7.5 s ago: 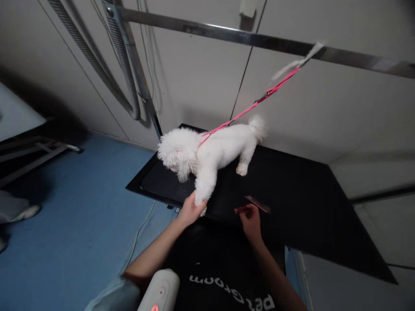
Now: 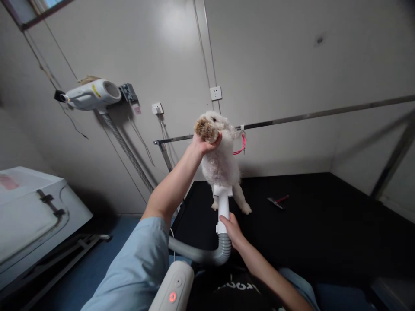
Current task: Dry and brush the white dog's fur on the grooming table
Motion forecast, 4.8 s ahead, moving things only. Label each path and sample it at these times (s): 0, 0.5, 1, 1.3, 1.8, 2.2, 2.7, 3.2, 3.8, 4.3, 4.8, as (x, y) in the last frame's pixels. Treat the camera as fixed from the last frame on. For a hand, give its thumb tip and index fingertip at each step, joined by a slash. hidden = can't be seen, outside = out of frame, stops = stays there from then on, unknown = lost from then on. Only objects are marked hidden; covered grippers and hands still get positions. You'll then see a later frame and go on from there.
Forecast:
grey dryer hose with white nozzle: (223, 207) (221, 203) (219, 198) (221, 195) (223, 207) (222, 203) (225, 205) (222, 201) (222, 201) (221, 203) (219, 208)

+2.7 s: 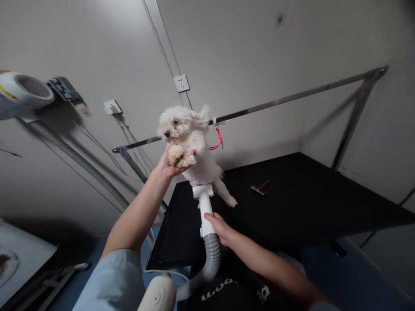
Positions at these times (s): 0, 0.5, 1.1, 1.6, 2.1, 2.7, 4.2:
grey dryer hose with white nozzle: (206, 210) (201, 207) (203, 206) (201, 209) (199, 216) (202, 203) (201, 195)
left hand: (179, 144)/(189, 145) (182, 156)/(187, 157) (186, 161)/(191, 159) (181, 154)/(185, 153) (186, 150)/(191, 145) (189, 146)/(195, 143) (188, 149)/(191, 146)
right hand: (201, 212)/(204, 215) (198, 217)/(202, 217) (200, 217)/(204, 215) (196, 214)/(200, 215) (194, 222)/(197, 222) (200, 211)/(203, 211) (200, 205)/(201, 201)

